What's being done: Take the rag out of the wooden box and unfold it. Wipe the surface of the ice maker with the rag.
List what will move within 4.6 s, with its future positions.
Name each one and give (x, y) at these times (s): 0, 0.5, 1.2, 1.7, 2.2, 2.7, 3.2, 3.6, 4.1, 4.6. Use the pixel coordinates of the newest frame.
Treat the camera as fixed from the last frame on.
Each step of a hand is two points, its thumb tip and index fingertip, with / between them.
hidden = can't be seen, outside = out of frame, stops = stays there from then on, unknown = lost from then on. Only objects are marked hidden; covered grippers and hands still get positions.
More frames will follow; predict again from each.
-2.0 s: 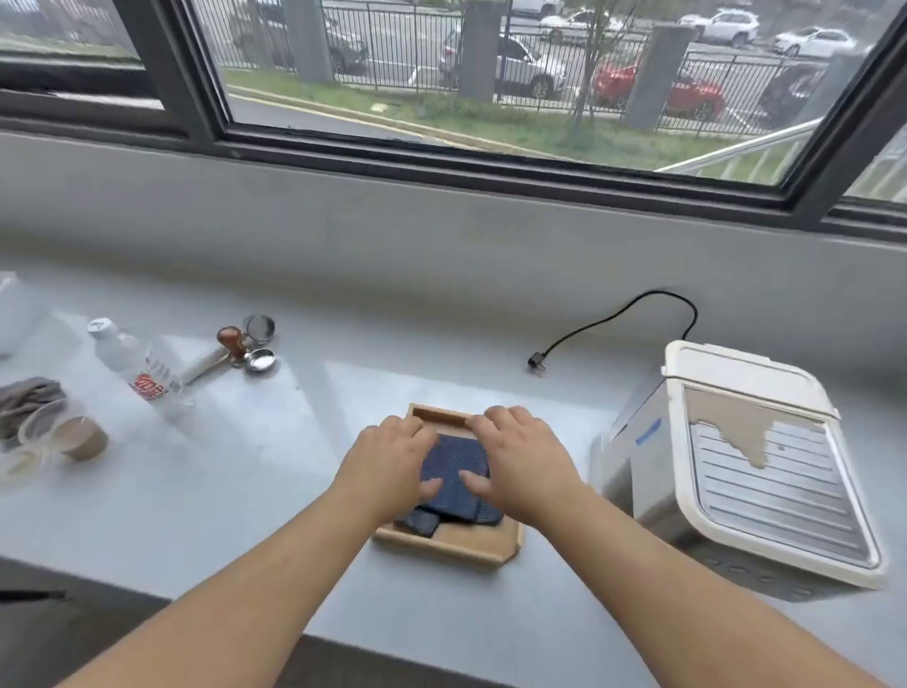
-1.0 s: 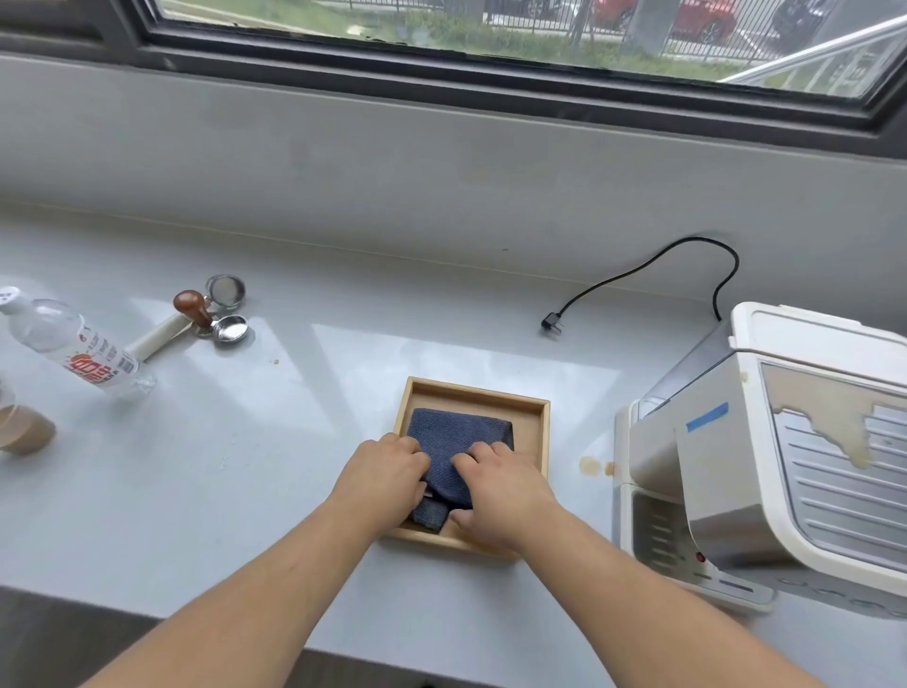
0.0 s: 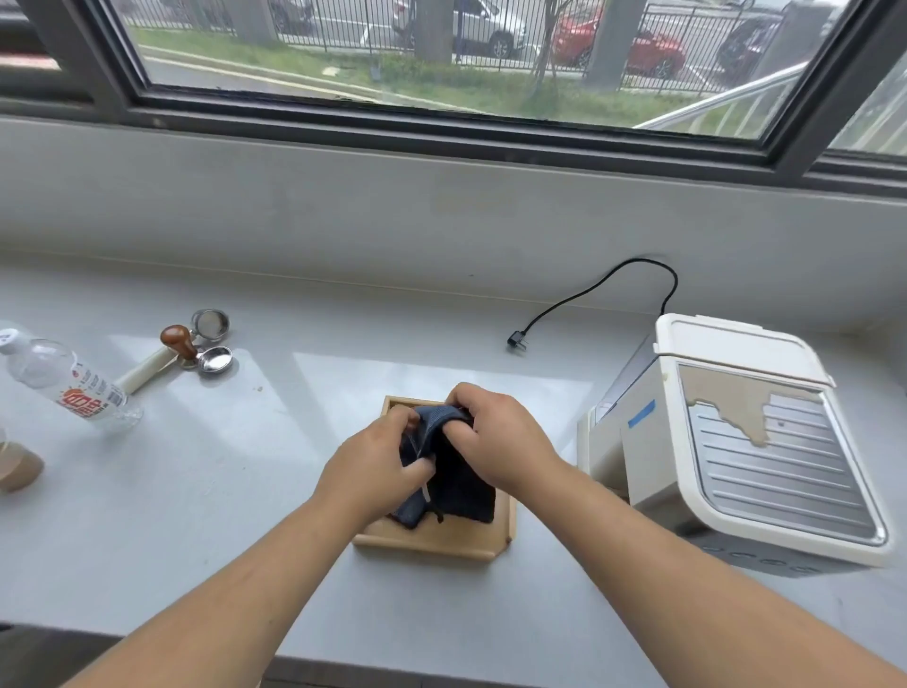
dark blue rag: (446, 471) (446, 411) (474, 349) (514, 309) (689, 289) outside (810, 270) (737, 346) (767, 383) (824, 472)
left hand: (427, 457)/(422, 425) (375, 359)/(397, 357) (386, 326)/(378, 319) (432, 247)/(425, 205) (702, 157)/(687, 112) (790, 388)/(692, 318) (741, 534)/(724, 498) (735, 537)/(713, 506) (733, 535)/(704, 509) (725, 527)/(699, 513)
right hand: (454, 421)/(451, 421) (502, 369)/(489, 365) (560, 223)/(531, 250) (624, 194)/(568, 217) (726, 168)/(729, 127) outside (836, 296)/(817, 221) (778, 361)/(733, 334) (737, 435)/(685, 372) (838, 552)/(752, 464)

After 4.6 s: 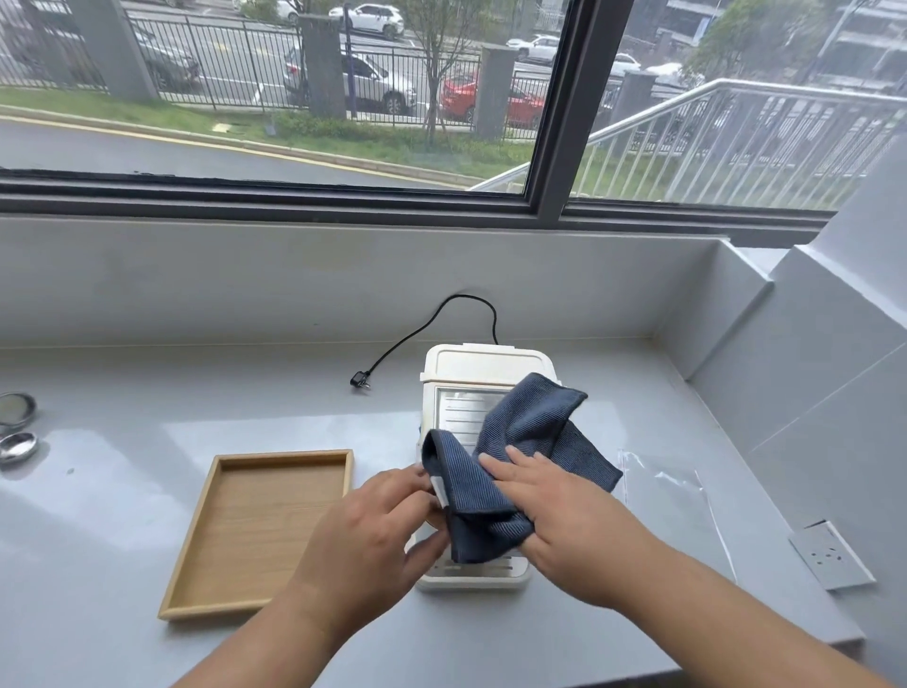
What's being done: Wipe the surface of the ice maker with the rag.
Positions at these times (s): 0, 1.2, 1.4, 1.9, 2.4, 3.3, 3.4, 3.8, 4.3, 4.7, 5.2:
dark blue rag: (513, 461) (433, 438) (436, 477) (485, 523) (532, 448) (454, 417) (472, 425) (480, 482) (529, 556) (576, 493) (576, 397)
left hand: (443, 523)/(431, 516) (450, 526)/(416, 499) (441, 526)/(406, 510) (431, 538)/(423, 486) (450, 534)/(431, 512) (451, 529)/(390, 495) (449, 525)/(385, 490) (402, 538)/(376, 495) (462, 502)/(449, 489) (475, 503)/(447, 422) (476, 503)/(423, 418)
right hand: (524, 525)/(468, 465) (455, 432)/(434, 429) (460, 476)/(436, 474) (514, 519)/(493, 516) (566, 438)/(554, 433) (400, 429)/(397, 429) (389, 458)/(398, 464) (416, 538)/(407, 538) (573, 583)/(545, 540) (592, 492)/(593, 472) (580, 369)/(577, 375)

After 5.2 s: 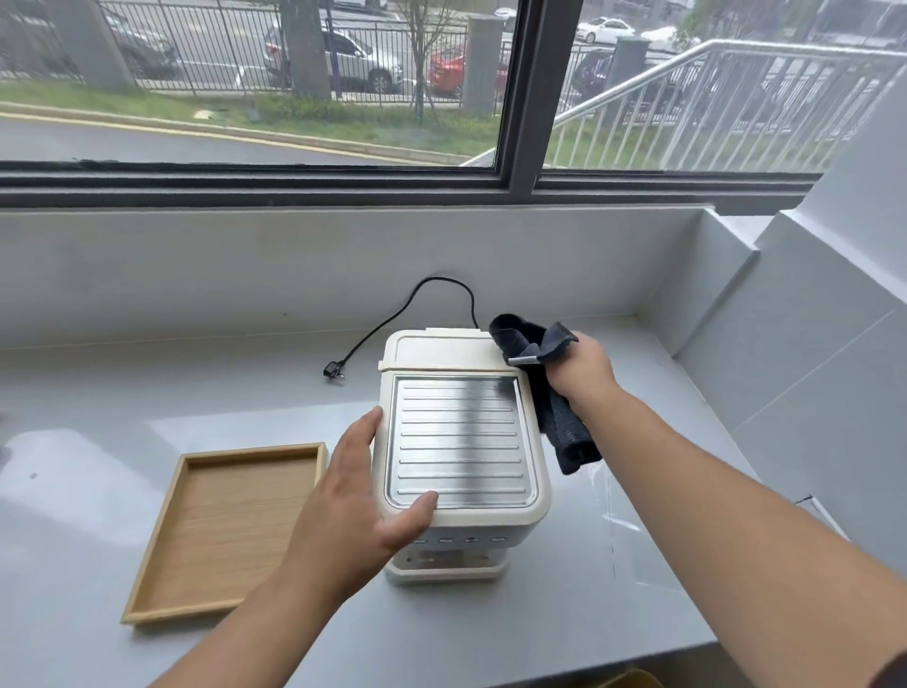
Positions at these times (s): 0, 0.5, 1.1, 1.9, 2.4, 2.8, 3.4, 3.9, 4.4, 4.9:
dark blue rag: (546, 380) (442, 333) (383, 378) (355, 384) (379, 386) (373, 434) (388, 566) (481, 575) (524, 538) (535, 475)
left hand: (429, 499)/(376, 410) (433, 514)/(378, 428) (401, 538)/(335, 454) (360, 412)/(361, 406) (363, 415)/(375, 381) (363, 471)/(375, 447) (415, 611)/(408, 600) (509, 630)/(513, 620) (499, 523)/(478, 503) (479, 521)/(476, 514)
right hand: (550, 351)/(546, 358) (458, 316)/(453, 321) (345, 442)/(349, 441) (376, 439)/(376, 401) (428, 486)/(429, 466) (417, 519)/(425, 487) (446, 576)/(443, 569) (506, 583)/(501, 575) (533, 493)/(530, 494) (518, 409)/(507, 403)

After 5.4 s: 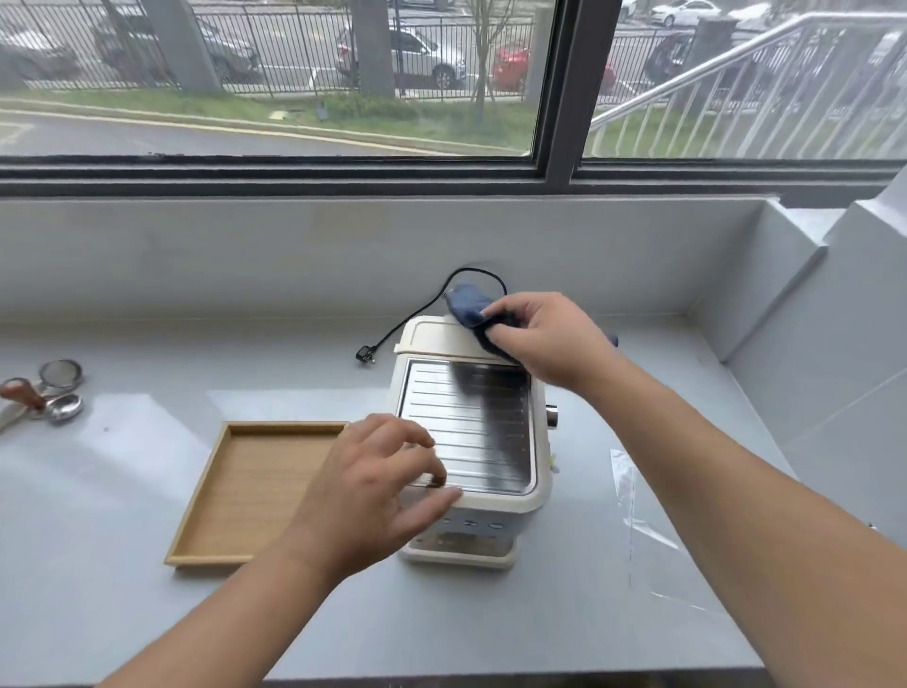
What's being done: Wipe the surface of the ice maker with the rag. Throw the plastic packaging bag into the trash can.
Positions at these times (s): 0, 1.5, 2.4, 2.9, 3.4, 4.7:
dark blue rag: (479, 315) (484, 423) (498, 343) (497, 413) stops
clear plastic packaging bag: (652, 539) (652, 539) (652, 539) (652, 539) (652, 539) (678, 520)
left hand: (454, 487)/(436, 481) (395, 457)/(373, 452) (423, 343)/(405, 290) (463, 410)/(456, 387) (599, 437)/(607, 380) (671, 543)/(660, 499)
right hand: (493, 331)/(480, 328) (464, 468)/(466, 454) (520, 285)/(482, 283) (488, 396)/(513, 400) (602, 422)/(637, 386) (714, 553)/(729, 520)

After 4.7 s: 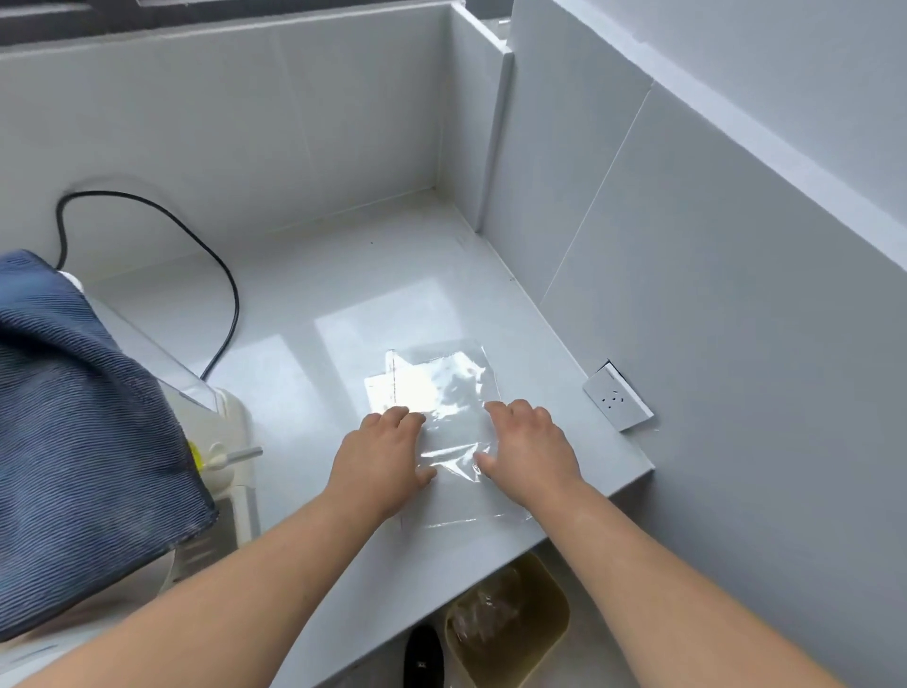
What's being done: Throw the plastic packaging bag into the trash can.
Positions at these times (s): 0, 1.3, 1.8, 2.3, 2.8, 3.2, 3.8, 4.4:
clear plastic packaging bag: (445, 430) outside outside (554, 652) (516, 608) (511, 608) (503, 618) (505, 667)
left hand: (435, 463)/(421, 417) (413, 583)/(415, 552) (499, 617)/(513, 534) (520, 577)/(536, 520) (509, 562)/(532, 518) (508, 563)/(532, 517) (511, 564)/(533, 518) (515, 583)/(523, 511)
right hand: (479, 453)/(491, 409) (492, 635)/(482, 626) (610, 679)/(605, 682) (583, 672)/(584, 660) (535, 640)/(544, 619) (535, 645)/(546, 615) (510, 623)/(537, 604) (540, 609)/(579, 571)

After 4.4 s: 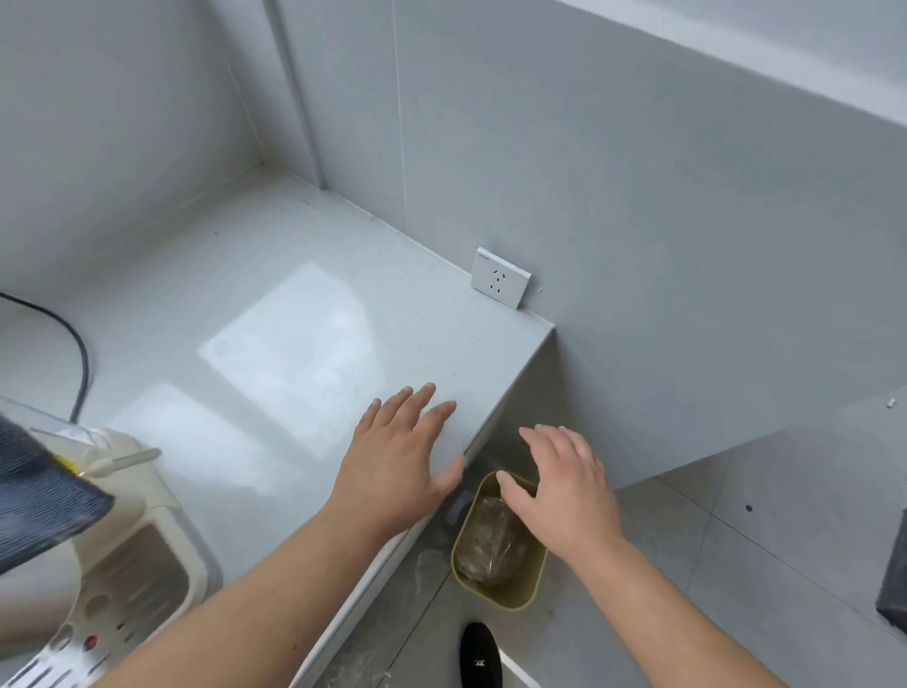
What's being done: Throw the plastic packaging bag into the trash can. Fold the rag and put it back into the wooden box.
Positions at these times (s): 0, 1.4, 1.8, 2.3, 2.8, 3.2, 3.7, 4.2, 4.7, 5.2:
dark blue rag: (40, 496) (7, 447) outside outside hidden hidden outside outside outside outside
left hand: (465, 452)/(452, 395) outside unknown
right hand: (501, 472)/(524, 430) outside unknown

